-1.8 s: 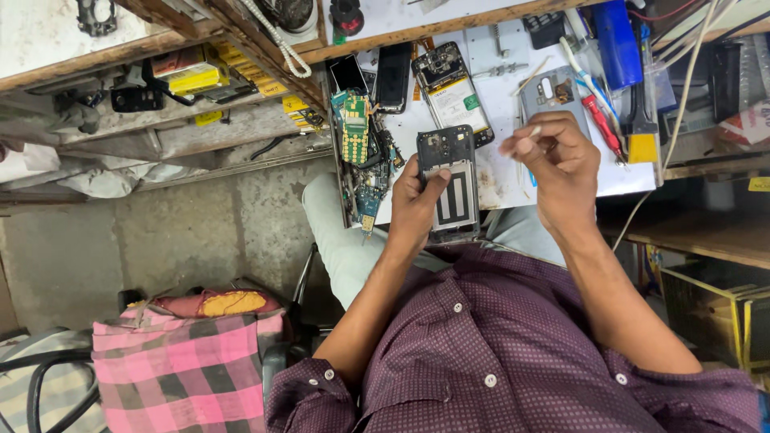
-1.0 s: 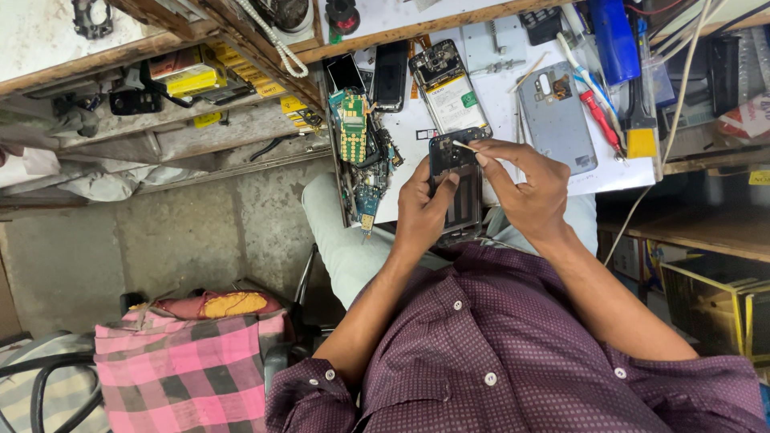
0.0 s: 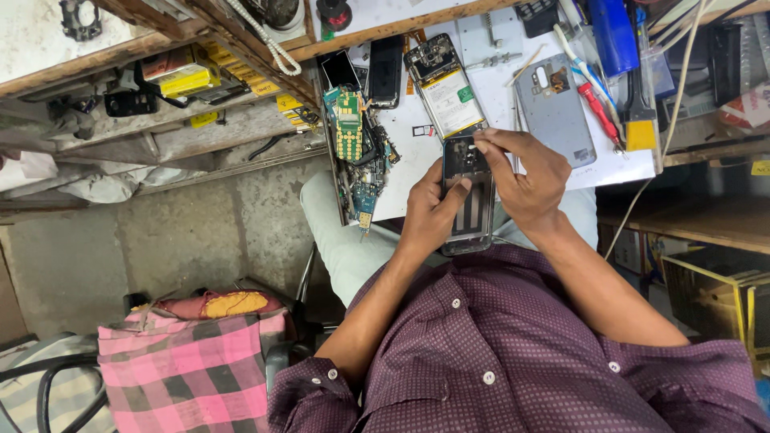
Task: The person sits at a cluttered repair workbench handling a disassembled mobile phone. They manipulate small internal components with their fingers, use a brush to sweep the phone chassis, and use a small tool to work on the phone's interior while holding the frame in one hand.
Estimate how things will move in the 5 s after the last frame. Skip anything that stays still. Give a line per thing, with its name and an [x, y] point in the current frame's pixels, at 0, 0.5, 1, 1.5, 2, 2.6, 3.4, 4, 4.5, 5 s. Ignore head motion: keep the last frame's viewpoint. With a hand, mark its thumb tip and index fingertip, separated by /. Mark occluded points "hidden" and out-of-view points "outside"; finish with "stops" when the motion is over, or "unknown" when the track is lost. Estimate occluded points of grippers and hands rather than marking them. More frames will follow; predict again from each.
black phone chassis frame: [468, 195] [473, 200] [468, 195] [463, 185] [464, 184] [466, 185] [456, 180] [462, 181] [463, 183] [451, 171]
cotton swab: [481, 144] [485, 147] [502, 142] [474, 154] [474, 153] [477, 150] [477, 152] [471, 152] [473, 149] [490, 157]
left hand: [465, 182]/[467, 156] [471, 186]/[473, 163] [466, 180]/[464, 167] [460, 173]/[455, 159] [461, 172]/[456, 158] [464, 174]/[460, 160] [454, 168]/[452, 157] [459, 173]/[457, 165] [459, 172]/[454, 162] [448, 165]/[448, 153]
right hand: [487, 140]/[493, 124] [489, 142]/[497, 135] [502, 143]/[518, 131] [490, 161]/[503, 160] [489, 156]/[494, 156] [481, 150]/[489, 146] [498, 156]/[505, 157] [487, 157]/[485, 153] [486, 145]/[489, 130] [496, 154]/[496, 141]

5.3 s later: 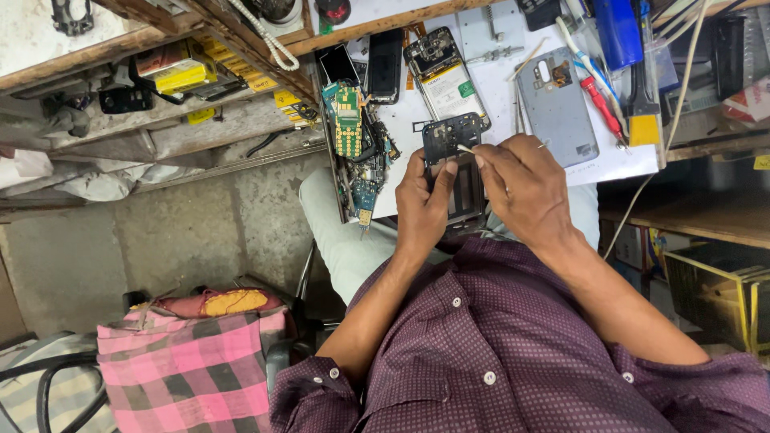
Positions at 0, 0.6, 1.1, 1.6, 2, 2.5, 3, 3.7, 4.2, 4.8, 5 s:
black phone chassis frame: [456, 173] [461, 179] [460, 182] [463, 183] [462, 186] [463, 185] [464, 187] [449, 179] [436, 171] [442, 161] [444, 162]
cotton swab: [469, 150] [466, 154] [469, 154] [471, 148] [475, 146] [473, 148] [468, 153] [542, 117] [533, 148] [495, 184] [497, 185]
left hand: [452, 165]/[450, 152] [457, 171]/[450, 157] [456, 174]/[451, 156] [460, 173]/[455, 154] [460, 175]/[455, 154] [461, 174]/[450, 151] [462, 177]/[448, 152] [445, 166]/[443, 149] [427, 160]/[428, 144] [405, 128]/[466, 119] [408, 131]/[468, 121]
right hand: [482, 159]/[479, 148] [473, 158]/[484, 160] [480, 159]/[485, 155] [478, 155]/[484, 152] [483, 154]/[484, 148] [483, 153]/[486, 147] [474, 158]/[484, 155] [551, 125]/[544, 127] [528, 159]/[529, 154] [498, 192]/[490, 188] [500, 193]/[492, 188]

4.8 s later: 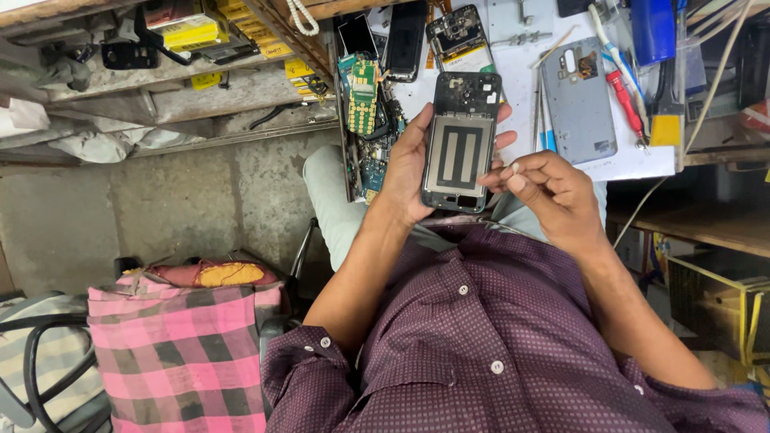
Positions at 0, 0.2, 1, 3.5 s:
black phone chassis frame: [461, 142] [463, 144] [465, 155] [410, 146]
cotton swab: [514, 171] [516, 172] [566, 159] hidden
left hand: [426, 104]/[490, 100] [429, 108]/[492, 102] [439, 119]/[497, 112] [377, 112]/[431, 103]
right hand: [516, 179]/[507, 174] [518, 180]/[510, 174] [555, 169]/[569, 160] outside

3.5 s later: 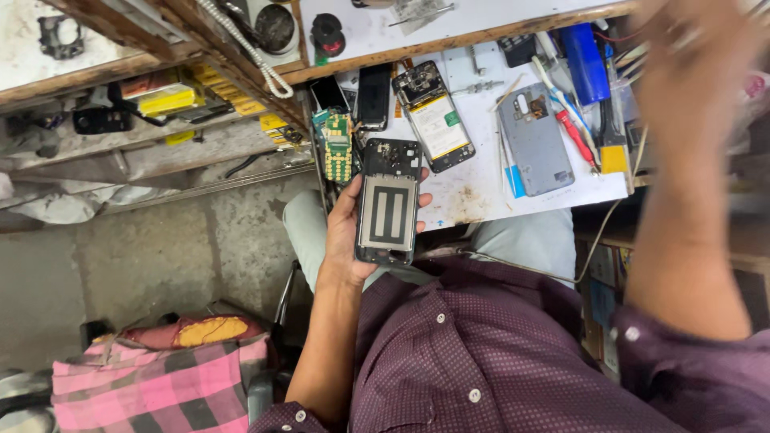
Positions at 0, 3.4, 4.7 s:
black phone chassis frame: [389, 202] [424, 212] [432, 220]
cotton swab: [507, 93] hidden [431, 190]
left hand: [356, 174]/[405, 161] [398, 182]/[449, 178] [412, 190]/[440, 197]
right hand: [657, 13]/outside [571, 48]/[569, 29] [450, 192]/[437, 188]

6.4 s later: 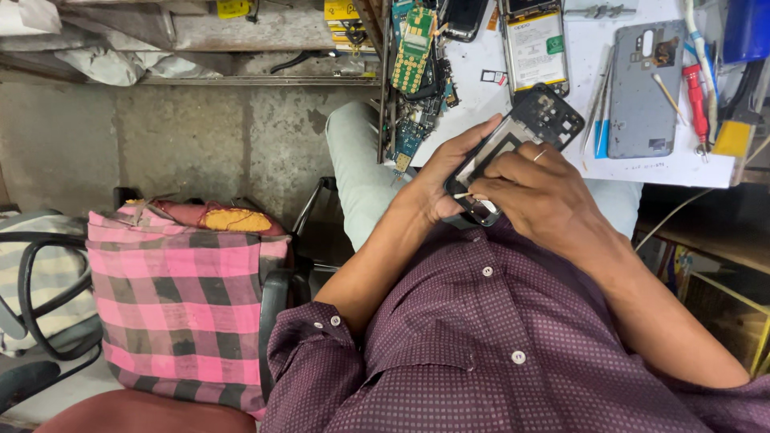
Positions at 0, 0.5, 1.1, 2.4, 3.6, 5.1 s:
black phone chassis frame: [514, 152] [506, 88] [542, 24] [545, 71] [571, 89] [568, 88]
cotton swab: [467, 195] [555, 145] [635, 34] [578, 146] [521, 152] [537, 148]
left hand: [493, 119]/[514, 140] [466, 52]/[531, 59] outside [495, 61]/[564, 57] [520, 107]/[571, 90] [516, 109]/[572, 85]
right hand: [487, 198]/[472, 188] [562, 143]/[564, 140] [642, 44]/[643, 35] [584, 143]/[581, 134] [529, 156]/[538, 145] [551, 150]/[560, 139]

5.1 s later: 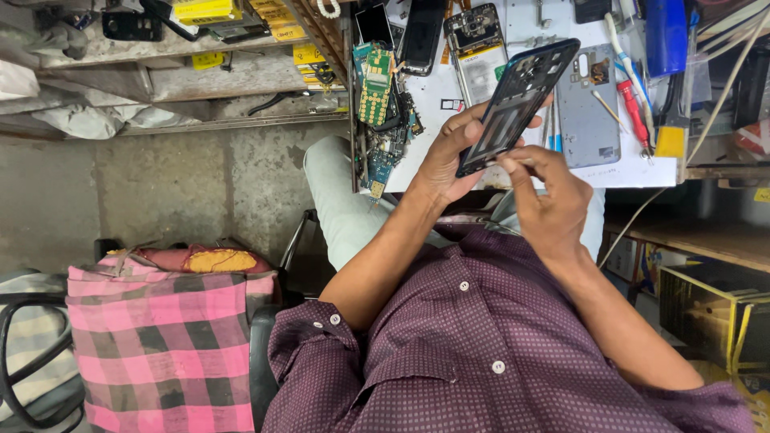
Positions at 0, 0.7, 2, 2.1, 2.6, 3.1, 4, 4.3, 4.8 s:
black phone chassis frame: [515, 107] [517, 106] [504, 94] [506, 95] [510, 100] [508, 96] [514, 99] [517, 104] [509, 100]
cotton swab: [496, 162] [506, 158] [534, 156] [531, 160] [521, 157] [591, 124] [526, 143] [541, 100] [518, 156]
left hand: [471, 129]/[520, 104] [466, 125]/[520, 106] [461, 110]/[516, 81] [463, 110]/[515, 82] [470, 114]/[518, 91] [472, 95]/[523, 79] [491, 105]/[525, 79] [497, 107]/[527, 87] [485, 102]/[519, 79]
right hand: [508, 163]/[515, 153] [515, 159]/[524, 148] [532, 154]/[544, 148] [521, 158]/[530, 151] [517, 155]/[529, 147] [582, 123]/[595, 121] [541, 149]/[536, 144] [554, 116]/[548, 113] [528, 158]/[529, 149]

